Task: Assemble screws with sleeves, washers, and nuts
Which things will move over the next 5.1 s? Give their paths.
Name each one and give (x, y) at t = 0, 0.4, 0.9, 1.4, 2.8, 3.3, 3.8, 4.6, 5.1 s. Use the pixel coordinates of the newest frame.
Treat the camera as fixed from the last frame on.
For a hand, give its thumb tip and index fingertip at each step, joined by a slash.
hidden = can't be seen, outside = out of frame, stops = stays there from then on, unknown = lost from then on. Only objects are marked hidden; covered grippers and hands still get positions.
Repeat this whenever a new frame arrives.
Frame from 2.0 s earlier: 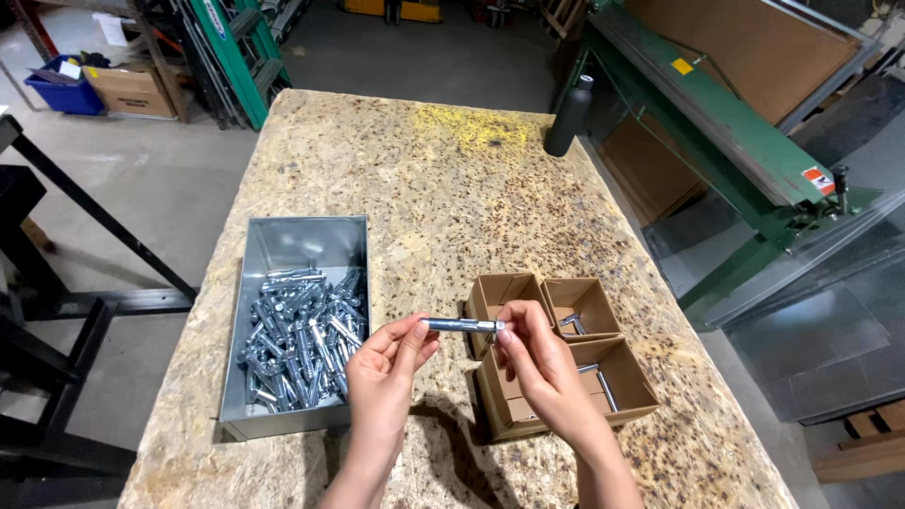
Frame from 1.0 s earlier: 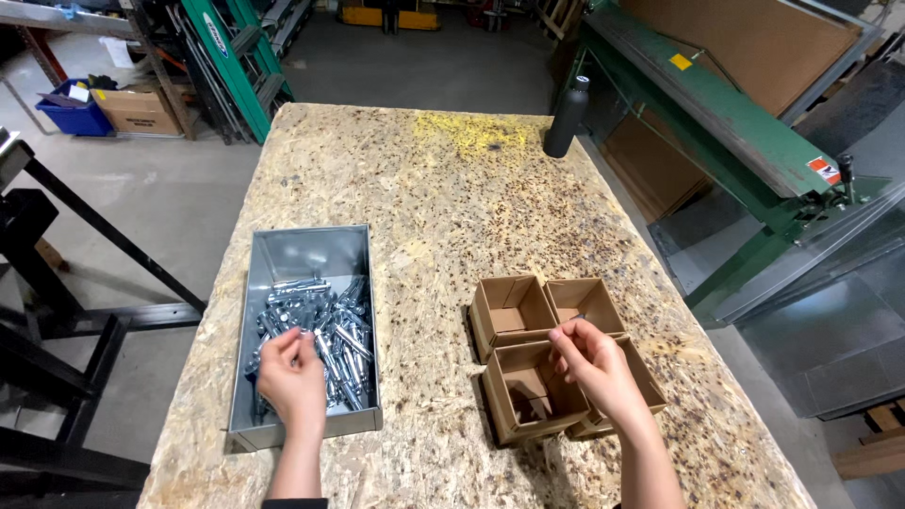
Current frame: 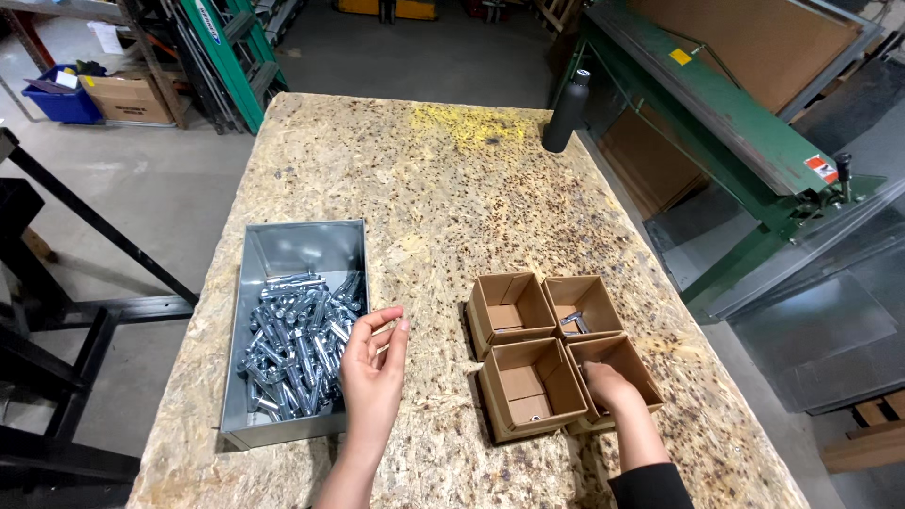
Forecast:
silver threaded screw: hidden hidden (552, 335) (479, 321) (473, 311) (478, 317) (474, 329) (438, 316) (439, 314)
slotted metal sleeve: hidden hidden hidden hidden (547, 285) (503, 302) (474, 329) (437, 317) (438, 316)
left hand: (409, 328)/(404, 314) (414, 330)/(410, 316) (470, 354)/(469, 322) (449, 351)/(452, 339) (443, 339)/(446, 323) (448, 349)/(447, 327) (439, 346)/(442, 329) (403, 333)/(404, 318) (405, 332)/(406, 317)
right hand: (616, 385)/(592, 378) (581, 394)/(581, 384) (571, 337)/(557, 329) (511, 327)/(493, 308) (551, 298)/(552, 293) (516, 308)/(511, 301) (502, 319)/(478, 294) (497, 328)/(497, 327) (501, 338)/(507, 316)

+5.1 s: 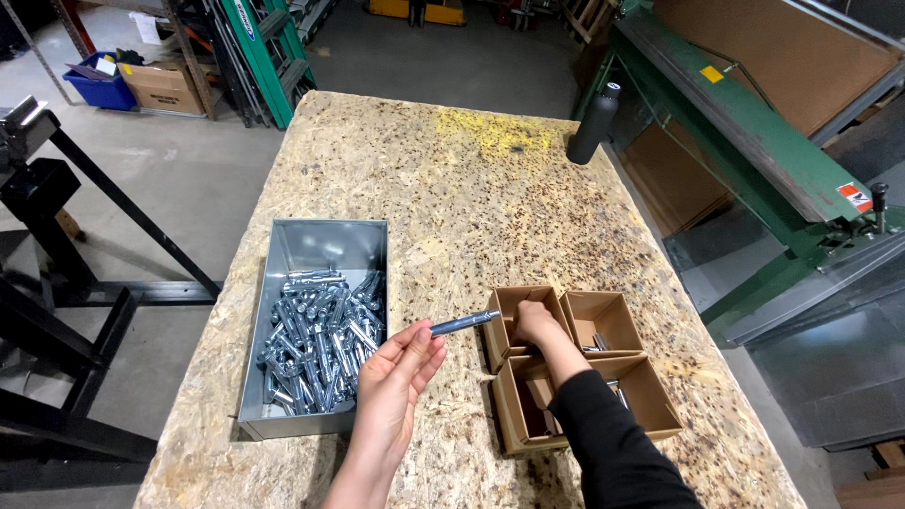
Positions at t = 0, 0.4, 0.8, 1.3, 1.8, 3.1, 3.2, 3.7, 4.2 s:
silver threaded screw: (461, 322) (469, 323) (489, 333) (485, 327) (474, 317) (472, 319) (474, 322) (487, 333) (489, 332)
slotted metal sleeve: (460, 324) (467, 324) (486, 333) (485, 327) (474, 317) (472, 319) (474, 322) (485, 334) (486, 334)
small metal washer: hidden (529, 305) (522, 323) (511, 310) (500, 300) (500, 301) (502, 305) (518, 322) (519, 324)
small hex nut: hidden hidden hidden hidden hidden hidden (525, 345) (530, 319) (527, 324)
left hand: (427, 338)/(427, 323) (435, 340)/(434, 324) (452, 349)/(452, 334) (455, 354)/(458, 340) (444, 341)/(448, 331) (439, 339)/(444, 332) (443, 341)/(448, 335) (451, 354)/(452, 336) (456, 353)/(458, 336)
right hand: (516, 349)/(523, 327) (529, 319)/(528, 317) (515, 337)/(529, 337) (543, 343)/(560, 344) (548, 422)/(542, 407) (542, 396)/(524, 391) (523, 365)/(522, 357) (534, 331)/(527, 310) (523, 316)/(515, 333)

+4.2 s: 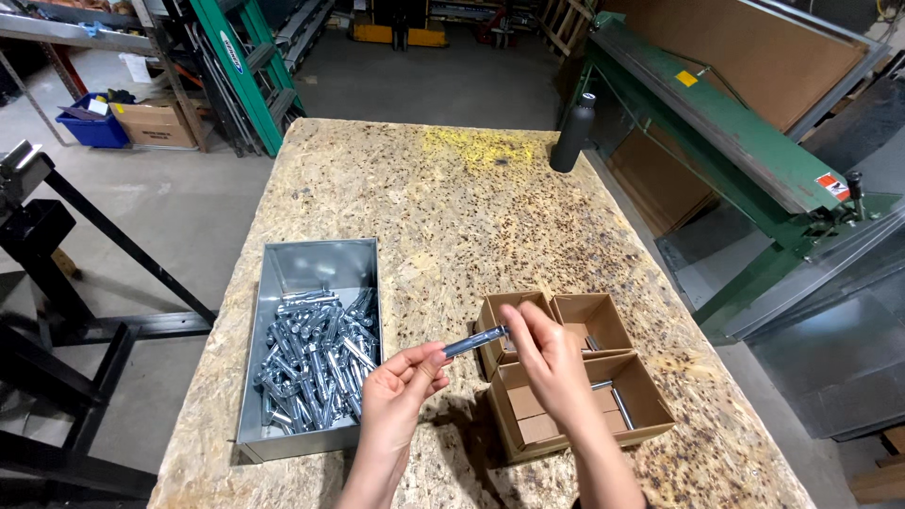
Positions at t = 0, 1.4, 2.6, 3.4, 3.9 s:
left hand: (442, 362)/(443, 347) (437, 362)/(438, 343) (433, 358)/(434, 341) (304, 348)/(301, 335) (361, 331)/(360, 319)
right hand: (504, 322)/(498, 339) (508, 341)/(500, 341) (500, 341)/(508, 364) (534, 381)/(549, 403) (592, 397)/(612, 405)

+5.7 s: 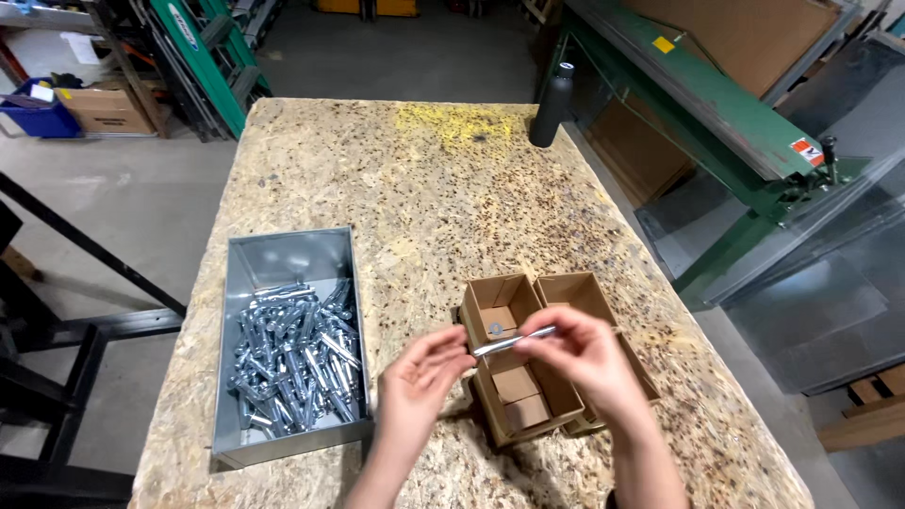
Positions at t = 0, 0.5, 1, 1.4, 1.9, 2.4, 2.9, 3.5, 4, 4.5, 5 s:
silver threaded screw: (513, 341) (443, 321) (441, 320) (435, 315) (444, 316) (453, 329) (448, 318) (444, 328) (441, 318) (426, 311) (423, 314)
slotted metal sleeve: hidden hidden hidden hidden (553, 294) (500, 313) (508, 309) (502, 319) (445, 315) (426, 311) (423, 314)
left hand: (463, 365)/(457, 331) (414, 347)/(414, 336) (412, 342)/(411, 324) (406, 339)/(404, 319) (415, 337)/(413, 319) (425, 343)/(426, 324) (416, 344)/(415, 323) (407, 341)/(407, 322) (412, 343)/(415, 328) (398, 342)/(396, 321) (396, 343)/(395, 324)
right hand: (524, 346)/(522, 332) (557, 293)/(558, 273) (574, 311)/(566, 310) (574, 313)/(563, 306) (560, 299)/(575, 287) (520, 319)/(531, 304) (527, 314)/(539, 304) (524, 318)/(533, 306) (460, 334)/(463, 313) (497, 340)/(494, 326) (504, 340)/(500, 326)

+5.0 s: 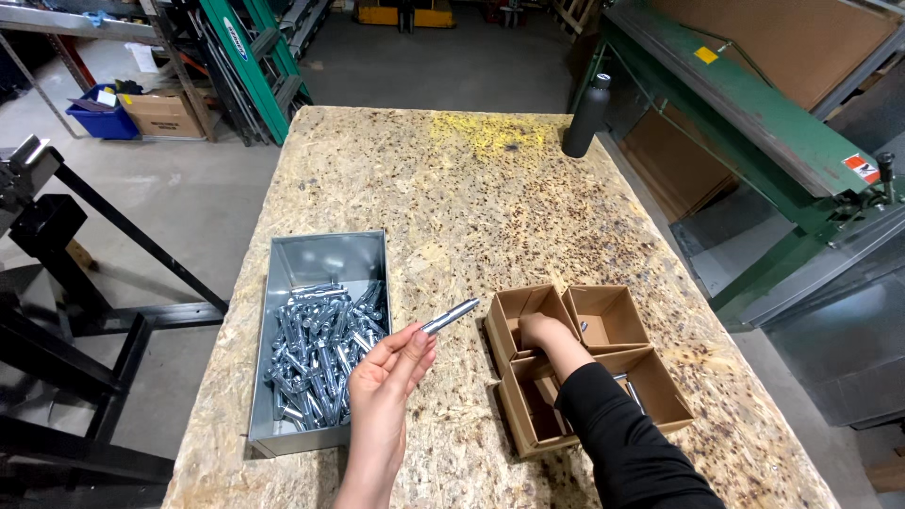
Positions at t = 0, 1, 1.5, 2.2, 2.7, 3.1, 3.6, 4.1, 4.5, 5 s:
silver threaded screw: (448, 317) (478, 332) (483, 336) (475, 334) (475, 336) (481, 338) (483, 339) (484, 338) (484, 345) (487, 339)
slotted metal sleeve: (448, 317) (476, 333) (481, 337) (473, 336) (472, 337) (478, 339) (480, 340) stops
small metal washer: hidden (509, 319) (507, 327) (500, 325) (501, 328) (507, 331) (507, 330) (512, 329) (513, 338) (517, 330)
small hex nut: hidden hidden hidden hidden hidden hidden (545, 320) (525, 330) (523, 339) (530, 332)
left hand: (422, 344)/(421, 325) (448, 353)/(450, 335) (452, 357)/(457, 346) (443, 348)/(454, 343) (443, 349)/(453, 344) (446, 351)/(456, 340) (449, 354)/(457, 343) (445, 355)/(454, 344) (453, 362)/(457, 343) (453, 360)/(456, 341)
right hand: (527, 348)/(524, 335) (516, 329)/(517, 321) (515, 349)/(509, 337) (548, 420)/(534, 387) (541, 399)/(523, 381) (556, 400)/(519, 390) (543, 335)/(533, 311) (523, 346)/(516, 316) (521, 341)/(515, 335) (533, 340)/(517, 326)

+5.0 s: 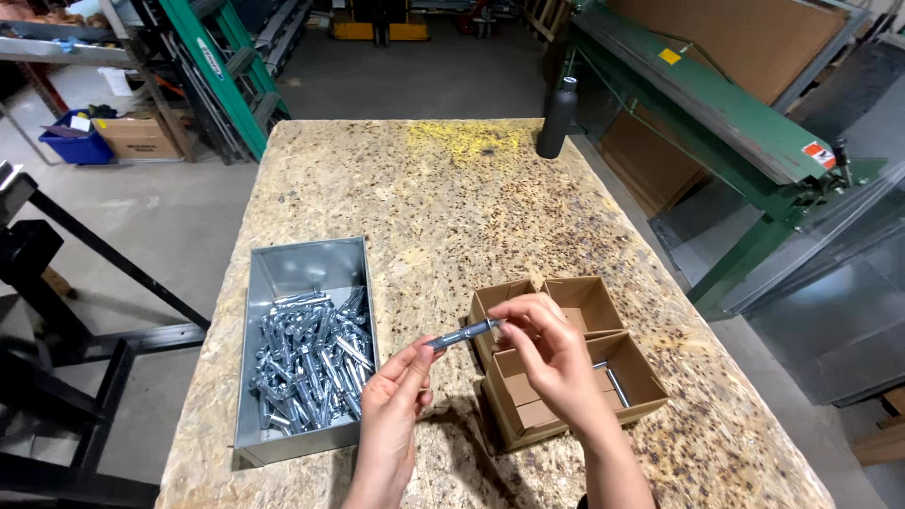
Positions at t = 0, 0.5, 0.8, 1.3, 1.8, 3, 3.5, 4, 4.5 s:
small hex nut: (499, 322) (492, 320) (485, 329) (499, 332) (497, 331) (485, 336) (491, 337) hidden hidden
left hand: (430, 356)/(433, 338) (418, 354)/(421, 334) (417, 354)/(416, 334) (427, 357)/(426, 335) (426, 358)/(425, 338) (428, 364)/(431, 338) (426, 366)/(427, 343) (317, 340)/(314, 325) (346, 346)/(337, 323)
right hand: (502, 330)/(486, 317) (491, 339)/(477, 317) (486, 332)/(487, 352) (503, 319)/(509, 363) (511, 318)/(513, 366) (487, 333)/(489, 392) (484, 332)/(495, 360) (502, 345)/(497, 363) (527, 340)/(532, 360)

